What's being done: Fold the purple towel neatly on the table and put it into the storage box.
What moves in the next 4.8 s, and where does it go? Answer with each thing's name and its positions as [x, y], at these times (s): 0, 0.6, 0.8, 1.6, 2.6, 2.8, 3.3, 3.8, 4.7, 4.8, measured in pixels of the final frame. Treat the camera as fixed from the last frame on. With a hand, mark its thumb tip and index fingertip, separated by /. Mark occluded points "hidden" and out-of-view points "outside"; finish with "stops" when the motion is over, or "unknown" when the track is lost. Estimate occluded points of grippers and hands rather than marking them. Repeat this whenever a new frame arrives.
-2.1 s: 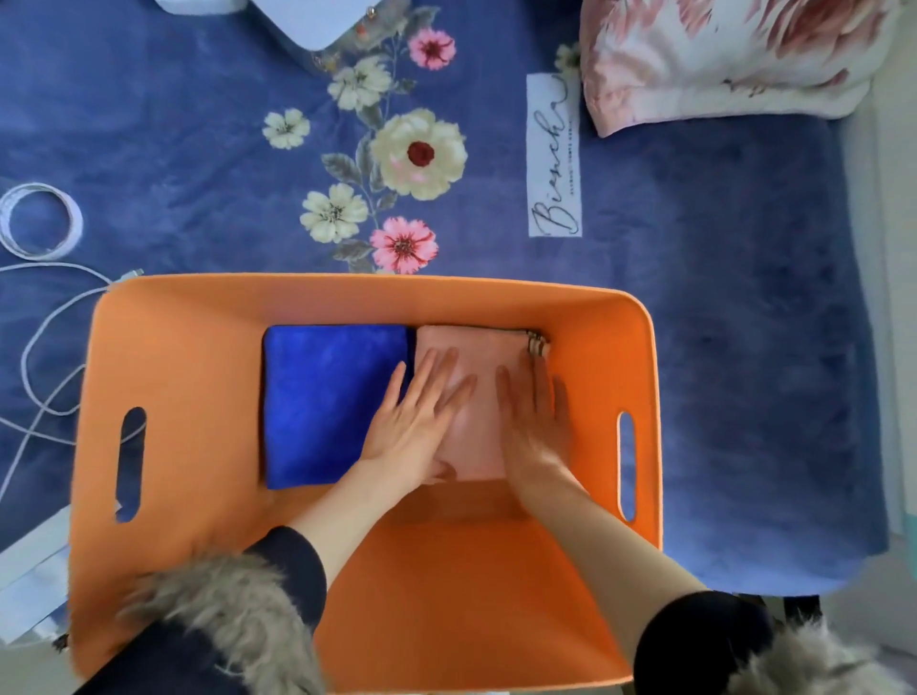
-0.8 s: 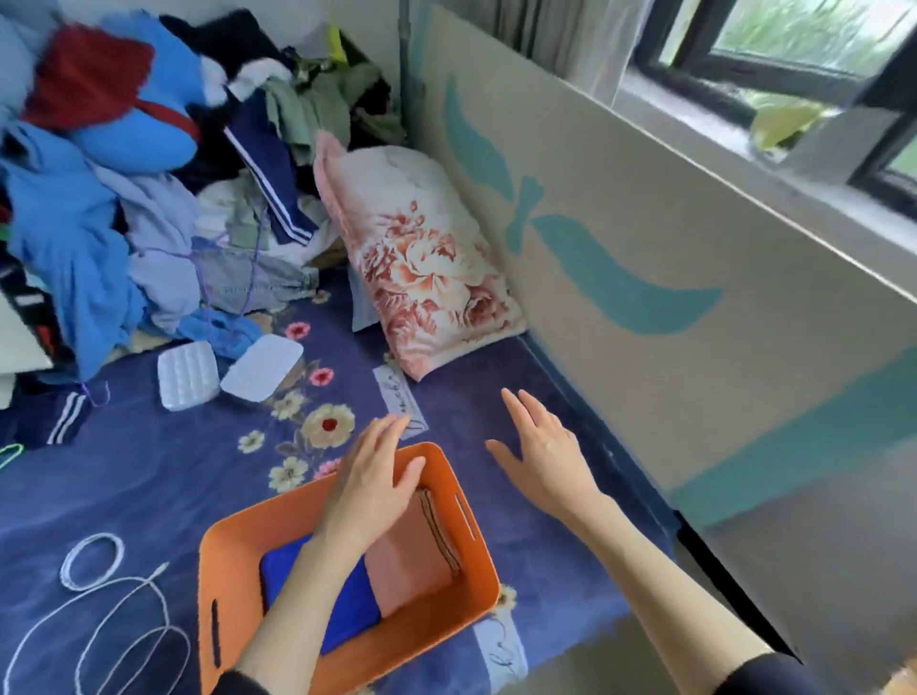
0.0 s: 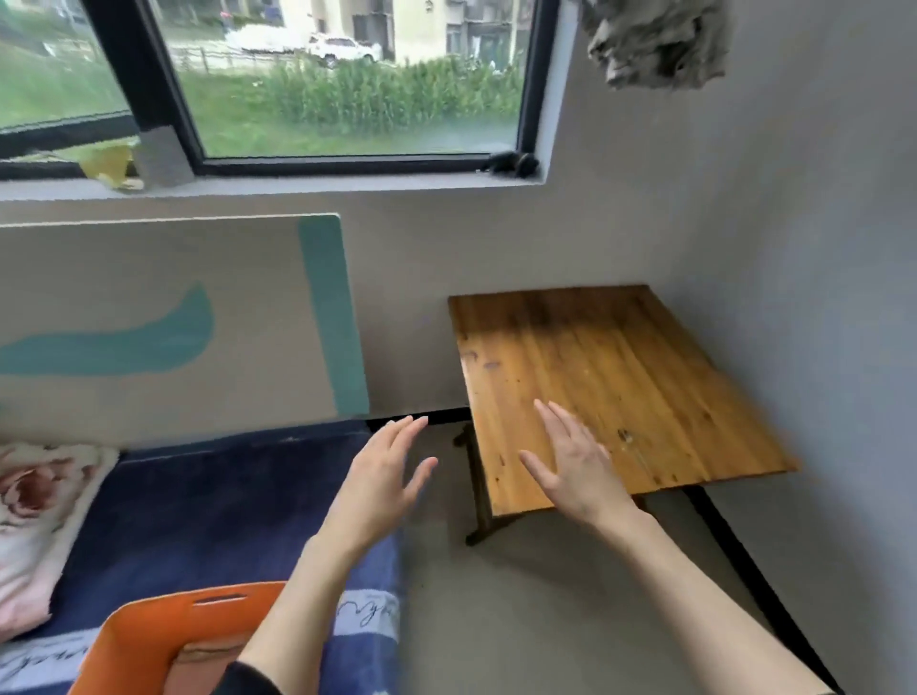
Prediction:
left hand: [432, 455]/[425, 409] outside outside outside outside outside outside unknown
right hand: [519, 447]/[535, 395] outside unknown

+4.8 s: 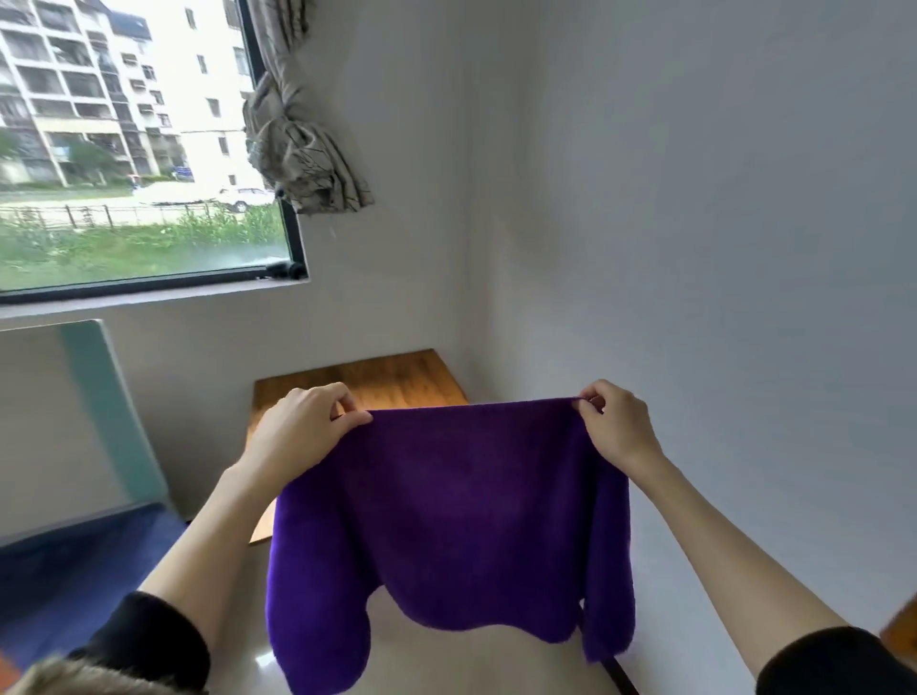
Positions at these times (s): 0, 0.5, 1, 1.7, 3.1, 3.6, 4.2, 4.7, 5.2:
purple towel: [458, 516] [300, 450] [331, 413] [339, 402] [343, 412] [345, 414] [329, 408] [338, 410] [338, 410]
left hand: [367, 408]/[354, 418] [212, 403]/[201, 409] [243, 397]/[242, 396] [274, 370]/[270, 375] [253, 413]/[261, 405] [272, 412]/[275, 408] [226, 404]/[218, 400] [214, 424]/[209, 428] [250, 408]/[241, 405]
right hand: [580, 399]/[576, 405] [421, 358]/[419, 362] [395, 352]/[405, 359] [393, 350]/[396, 355] [311, 420]/[321, 411] stops

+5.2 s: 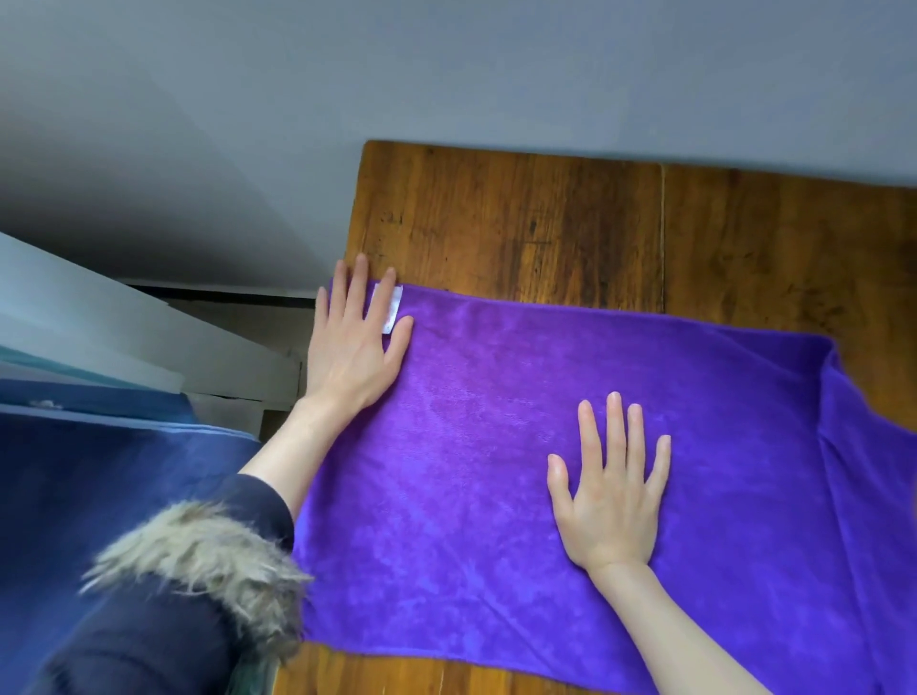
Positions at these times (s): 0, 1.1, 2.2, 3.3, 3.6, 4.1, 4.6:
purple towel: [662, 502] [572, 496] [628, 487] [681, 492] [658, 533] [534, 641] [455, 506]
left hand: [407, 315]/[386, 271] [794, 476]/[783, 421] [844, 511]/[846, 473] outside [836, 656]/[818, 672] outside [282, 609]/[252, 568]
right hand: [560, 453]/[591, 401] [900, 470]/outside outside outside outside [583, 307]/[592, 322] [434, 372]/[443, 344]

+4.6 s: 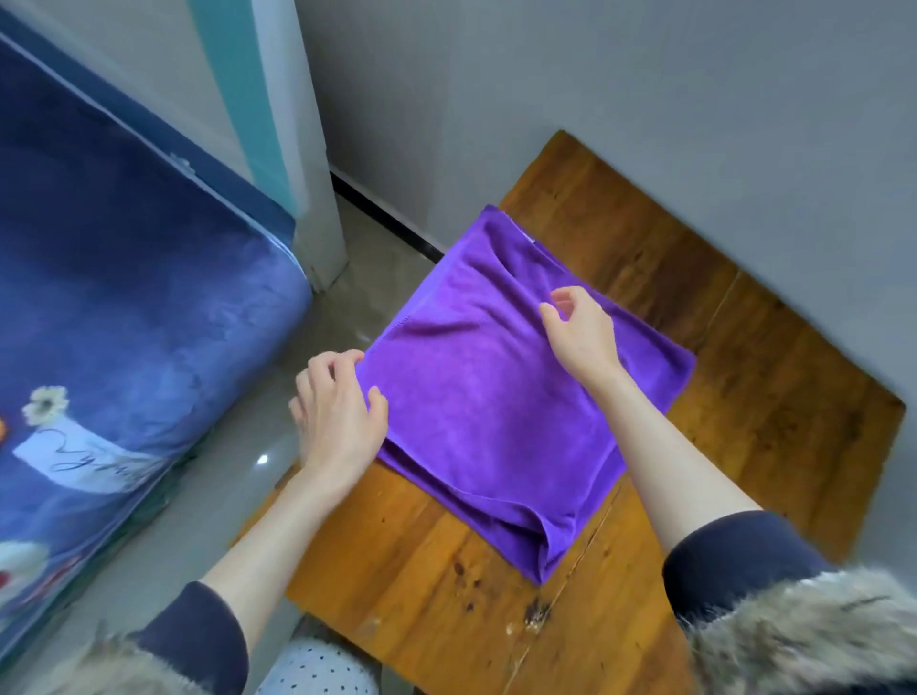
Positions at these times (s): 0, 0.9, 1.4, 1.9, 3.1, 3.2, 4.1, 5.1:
purple towel: [509, 394] [584, 485] [604, 566] [597, 565] [598, 559] [597, 558] [609, 572] outside
left hand: [368, 391]/[356, 357] [560, 482]/[558, 422] [557, 492]/[582, 462] [559, 387]/[555, 374] [538, 380]/[534, 370] [536, 379]/[531, 372] [541, 377]/[538, 377] [756, 164]/[779, 194]
right hand: [545, 304]/[553, 293] [620, 563]/[664, 548] [695, 606]/[686, 611] [728, 487]/[733, 487] [732, 472]/[737, 466] [729, 473]/[732, 471] [750, 487]/[753, 489] outside

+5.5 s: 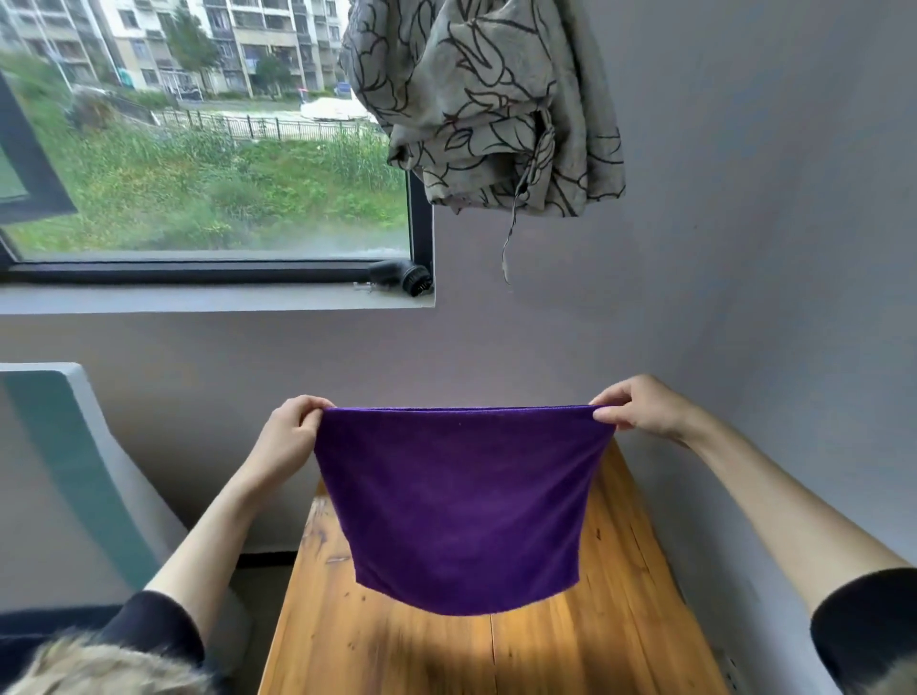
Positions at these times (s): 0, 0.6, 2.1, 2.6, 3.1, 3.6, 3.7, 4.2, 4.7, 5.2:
purple towel: [464, 502] [471, 428] [488, 649] [487, 652] [487, 647] [487, 647] [487, 647] [487, 647] [487, 647] [488, 657]
left hand: [314, 411]/[336, 412] [329, 382]/[344, 379] [376, 581]/[385, 583] [380, 581]/[388, 580] [437, 607]/[439, 575] [427, 625]/[420, 590] [429, 623]/[424, 589] [419, 694]/[423, 652] [363, 687]/[362, 675] [378, 660]/[367, 665]
right hand: [594, 416]/[584, 414] [610, 362]/[601, 360] [585, 577]/[581, 578] [582, 573]/[583, 574] [521, 596]/[524, 570] [547, 614]/[550, 583] [546, 615]/[550, 583] [477, 692]/[482, 642] outside/[474, 656] outside/[473, 657]

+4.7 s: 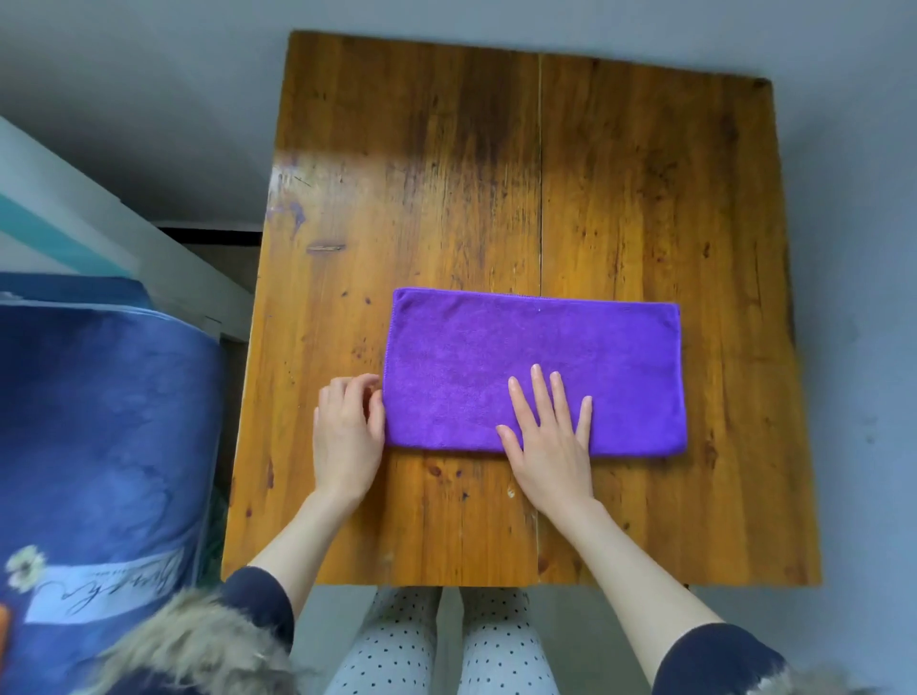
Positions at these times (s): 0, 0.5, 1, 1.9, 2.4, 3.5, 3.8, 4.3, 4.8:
purple towel: [534, 373] [535, 376] [504, 342] [556, 345] [562, 351] [558, 357] stops
left hand: [376, 395]/[374, 381] [394, 368]/[380, 369] [368, 315]/[361, 318] [533, 299]/[531, 281] [619, 359]/[616, 338] [583, 395]/[578, 348] [582, 354]/[587, 316] [581, 336]/[580, 296] [578, 396]/[576, 358]
right hand: [503, 422]/[516, 373] [499, 429]/[516, 376] [480, 380]/[497, 332] [594, 393]/[585, 362] [646, 417]/[624, 407] [655, 361]/[649, 372] [632, 354]/[644, 315] [608, 341]/[626, 300] [608, 384]/[621, 341]

